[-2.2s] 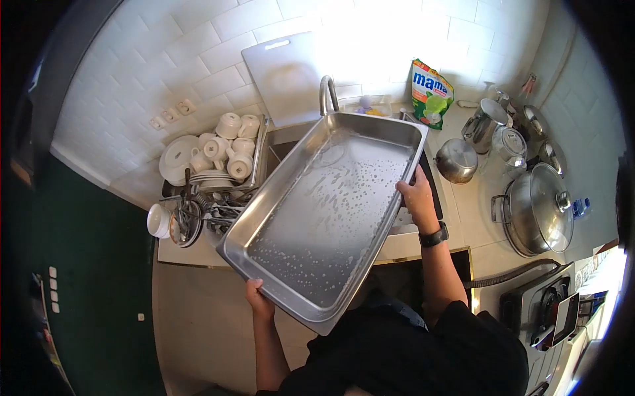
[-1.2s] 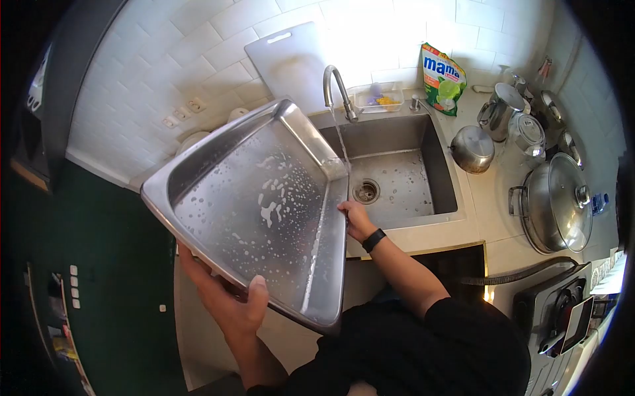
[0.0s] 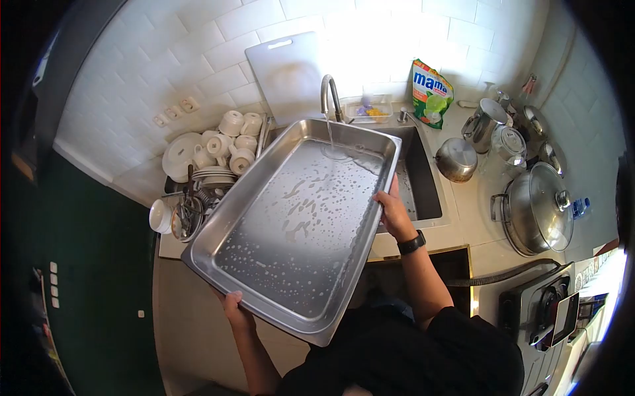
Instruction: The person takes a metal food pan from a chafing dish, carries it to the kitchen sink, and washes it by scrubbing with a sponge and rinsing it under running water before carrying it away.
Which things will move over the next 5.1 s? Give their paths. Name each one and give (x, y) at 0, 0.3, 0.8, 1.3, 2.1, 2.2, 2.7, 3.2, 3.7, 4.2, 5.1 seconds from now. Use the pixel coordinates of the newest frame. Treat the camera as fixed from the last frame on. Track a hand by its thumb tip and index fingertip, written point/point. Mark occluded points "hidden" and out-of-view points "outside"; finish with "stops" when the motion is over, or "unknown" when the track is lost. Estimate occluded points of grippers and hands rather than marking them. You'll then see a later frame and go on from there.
large rectangular stainless steel food pan: (296, 221) (302, 220) (296, 218) (321, 208) (325, 212) (327, 211) (341, 182) (362, 164) (373, 155) (393, 151) (401, 136)
left hand: (234, 295)/(224, 273) (237, 292)/(236, 275) (246, 301)/(219, 273) (268, 279)/(266, 272) (263, 274)/(264, 276) (258, 266)/(260, 268) (259, 214)/(256, 199) (270, 190)/(267, 177) (288, 161)/(292, 151) (311, 160)/(311, 164) (339, 160)/(342, 166)
right hand: (378, 198)/(384, 172) (387, 195)/(391, 169) (382, 200)/(387, 173) (401, 190)/(414, 160) (404, 199)/(421, 170) (403, 204)/(423, 176) (409, 195)/(433, 173) (423, 181)/(421, 179) (436, 187)/(436, 190) (433, 186)/(436, 189) (400, 191)/(400, 191)

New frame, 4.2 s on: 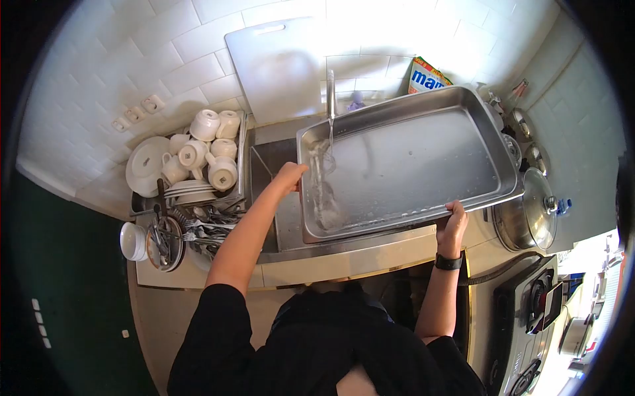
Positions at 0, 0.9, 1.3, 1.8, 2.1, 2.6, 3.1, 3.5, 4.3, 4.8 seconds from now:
large rectangular stainless steel food pan: (407, 164) (417, 148) (415, 144) (419, 160) (419, 175) (421, 183) (419, 192) (395, 201) (412, 203) (418, 191)
left hand: (307, 169)/(307, 174) (334, 166)/(336, 171) (331, 155)/(331, 160) (327, 163)/(322, 168) (322, 170)/(318, 177) (315, 188)/(312, 192) (309, 193)/(306, 199) (288, 201)/(283, 205) (301, 202)/(296, 205) (311, 183)/(306, 192)
right hand: (450, 204)/(452, 206) (432, 219)/(433, 220) (430, 222)/(433, 232) (437, 228)/(442, 225) (446, 223)/(462, 207) (459, 214)/(469, 206) (467, 223)/(473, 210) (456, 221)/(446, 220) (470, 231)/(461, 225) (465, 229)/(465, 222)

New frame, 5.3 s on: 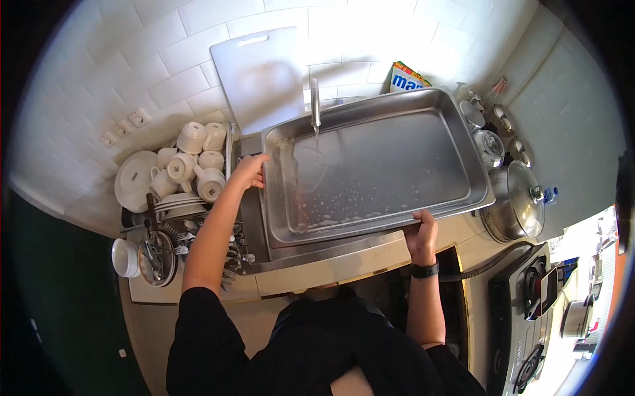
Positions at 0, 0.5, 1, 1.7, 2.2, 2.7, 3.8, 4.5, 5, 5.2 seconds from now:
large rectangular stainless steel food pan: (375, 169) (341, 168) (335, 165) (349, 172) (359, 168) (380, 165) (409, 151) (406, 157) (390, 156) (373, 153)
left hand: (268, 157)/(268, 168) (236, 144)/(239, 157) (228, 144)/(231, 158) (246, 148)/(249, 161) (256, 155)/(258, 168) (285, 167)/(286, 171) (325, 160)/(319, 164) (305, 160)/(307, 162) (282, 164)/(285, 161) (265, 154)/(266, 150)
right hand: (417, 213)/(414, 211) (395, 211)/(394, 210) (389, 206)/(387, 204) (406, 208)/(404, 208) (411, 210)/(411, 211) (412, 217)/(412, 220) (419, 238)/(422, 237) (424, 228)/(428, 229) (417, 225)/(419, 231) (405, 219)/(404, 223)

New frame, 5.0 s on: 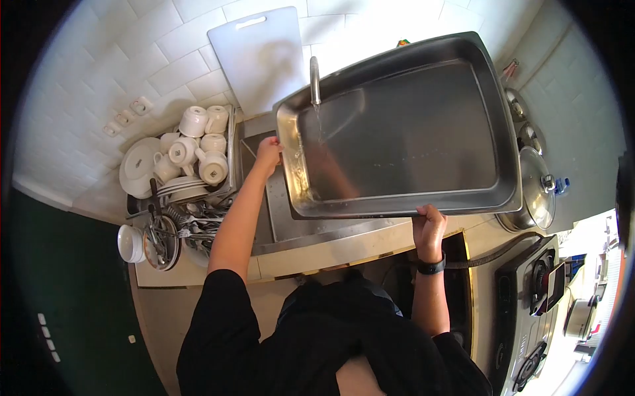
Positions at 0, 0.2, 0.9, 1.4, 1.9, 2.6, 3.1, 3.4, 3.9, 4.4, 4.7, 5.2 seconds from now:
large rectangular stainless steel food pan: (394, 135) (377, 132) (362, 129) (350, 135) (328, 141) (291, 163) (279, 172) (278, 183) (262, 189) (264, 187) (264, 186) (268, 183)
left hand: (284, 145)/(287, 141) (266, 135)/(268, 131) (257, 128)/(256, 130) (245, 128)/(244, 129) (230, 142)/(218, 130) (197, 182)/(204, 180) (189, 185)/(190, 191) (199, 193)/(201, 198) (195, 196)/(200, 201) (200, 193)/(200, 196) (198, 194)/(198, 187) (199, 201)/(199, 193)
right hand: (422, 208)/(423, 214) (410, 201)/(409, 205) (396, 192)/(397, 193) (391, 196)/(392, 196) (377, 197)/(375, 194) (361, 201)/(357, 199) (372, 204)/(372, 225) (346, 133)/(337, 139) (311, 124)/(305, 128) (309, 159)/(305, 165) (314, 162)/(313, 169) (315, 144)/(311, 151)

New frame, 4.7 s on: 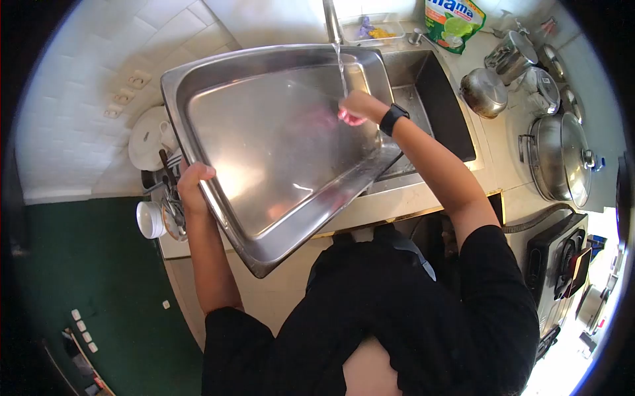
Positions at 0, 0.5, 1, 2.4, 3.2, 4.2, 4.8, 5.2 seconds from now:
large rectangular stainless steel food pan: (280, 145) (284, 141) (283, 142) (283, 135) (282, 138) (286, 137) (311, 98) (329, 86)
left hand: (201, 166)/(202, 157) (204, 173)/(204, 163) (202, 188)/(203, 175) (208, 195)/(206, 163) (208, 197)/(208, 170) (208, 197)/(205, 158) (203, 128)/(201, 133) (221, 116)/(220, 112)
right hand: (338, 109)/(338, 117) (338, 88)/(333, 97) (394, 84)/(397, 81) (344, 69)/(337, 74) (360, 34)/(353, 36) (382, 89)/(386, 91) (427, 69)/(430, 64) (445, 61)/(450, 58)

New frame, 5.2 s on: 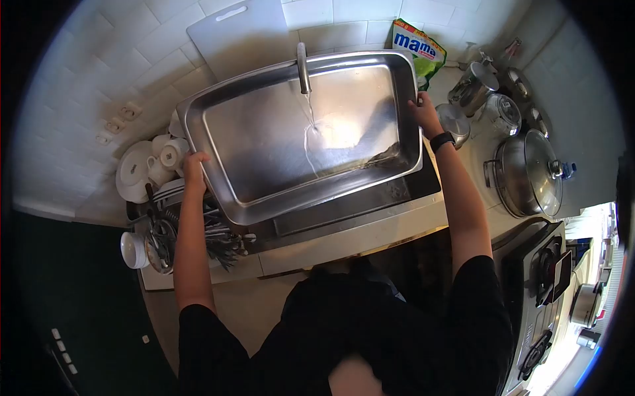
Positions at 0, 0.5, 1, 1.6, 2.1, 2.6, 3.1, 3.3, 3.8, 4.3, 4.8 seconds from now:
large rectangular stainless steel food pan: (301, 133) (315, 132) (333, 123) (360, 109) (389, 110) (393, 121) (374, 127) (374, 125) (368, 131) stops
left hand: (204, 157)/(204, 154) (218, 149)/(217, 144) (238, 140)/(239, 137) (268, 132)/(267, 134) (298, 131)/(291, 138) (305, 132)/(296, 139) (290, 148)/(287, 153) (292, 152)/(292, 156) (324, 140)/(333, 145) (356, 185)/(356, 200) (338, 133)/(351, 140)
right hand: (407, 102)/(412, 98) (424, 94)/(428, 89) (440, 79)/(446, 73) (459, 58)/(468, 51) (471, 49)/(478, 37) (481, 100)/(475, 68) (446, 98)/(435, 68) (439, 99)/(429, 69) (432, 96)/(423, 67) stops

